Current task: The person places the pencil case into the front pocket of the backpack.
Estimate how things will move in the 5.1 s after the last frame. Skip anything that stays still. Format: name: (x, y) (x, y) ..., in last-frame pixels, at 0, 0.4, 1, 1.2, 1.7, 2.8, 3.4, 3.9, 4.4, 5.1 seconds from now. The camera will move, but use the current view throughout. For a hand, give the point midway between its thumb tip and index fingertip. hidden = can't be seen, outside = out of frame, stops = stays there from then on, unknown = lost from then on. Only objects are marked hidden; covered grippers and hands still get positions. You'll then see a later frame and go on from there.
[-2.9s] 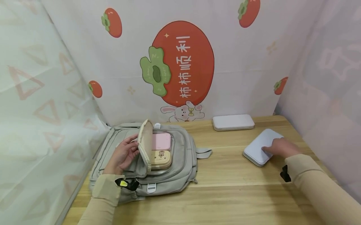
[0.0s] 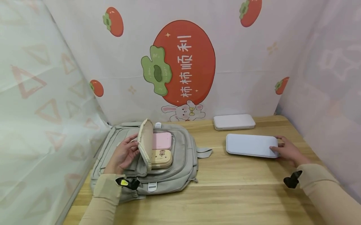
light blue pencil case: (252, 146) (251, 144) (251, 145) (250, 145) (247, 145) (243, 143) (240, 141) (236, 138) (232, 137) (225, 140)
right hand: (276, 143) (275, 140) (276, 140) (275, 140) (271, 139) (265, 138) (259, 135) (256, 132) (252, 132) (245, 133)

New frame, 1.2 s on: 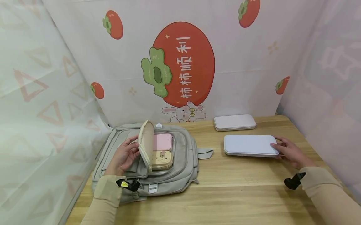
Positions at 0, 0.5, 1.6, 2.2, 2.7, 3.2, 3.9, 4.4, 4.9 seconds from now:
light blue pencil case: (251, 145) (248, 145) (243, 144) (240, 142) (237, 139) (232, 138) (226, 140) (219, 141) (214, 143)
right hand: (276, 140) (272, 140) (266, 138) (259, 135) (257, 132) (252, 132) (245, 134) (239, 134) (234, 135)

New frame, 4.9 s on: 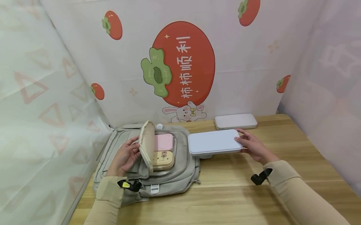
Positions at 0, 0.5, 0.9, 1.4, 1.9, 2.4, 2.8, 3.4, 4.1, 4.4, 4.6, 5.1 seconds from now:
light blue pencil case: (215, 142) (205, 144) (198, 145) (191, 146) (186, 148) (184, 150) (179, 152) (176, 152) (171, 152) (169, 152) stops
left hand: (139, 140) (139, 140) (138, 140) (139, 140) (138, 140) (138, 140) (138, 140) (140, 135) (147, 132) stops
right hand: (235, 134) (225, 135) (217, 135) (210, 137) (206, 138) (204, 139) (202, 143) (198, 144) (192, 146) (187, 146) (183, 147) (181, 147)

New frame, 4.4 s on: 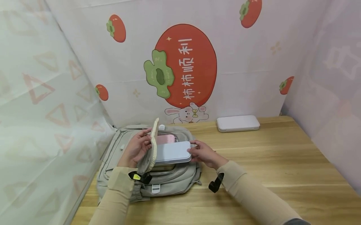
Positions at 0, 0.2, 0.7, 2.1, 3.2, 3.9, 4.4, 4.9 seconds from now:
right hand: (188, 147) (184, 148) (182, 148) (176, 148) (176, 148) (200, 141) (213, 135) (227, 129)

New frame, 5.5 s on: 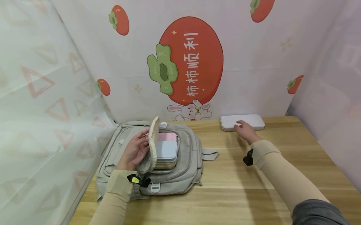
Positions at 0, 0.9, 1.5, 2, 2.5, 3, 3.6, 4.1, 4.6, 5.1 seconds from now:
white pencil case: (243, 122) (242, 122) (240, 129) (240, 134) (242, 137) (241, 138) (243, 139) (245, 141) stops
right hand: (237, 124) (238, 127) (235, 135) (237, 141) (243, 141) (255, 136) (261, 139) (262, 140) unknown

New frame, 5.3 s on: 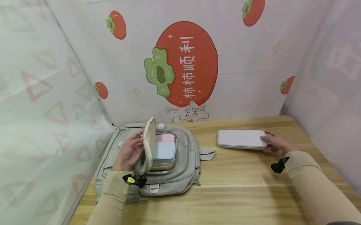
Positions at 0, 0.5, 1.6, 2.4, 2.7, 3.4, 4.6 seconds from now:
white pencil case: (242, 139) (241, 137) (236, 129) (228, 128) (225, 127) (215, 126) (195, 128)
right hand: (265, 135) (263, 132) (259, 126) (251, 124) (248, 123) (236, 122) (217, 123)

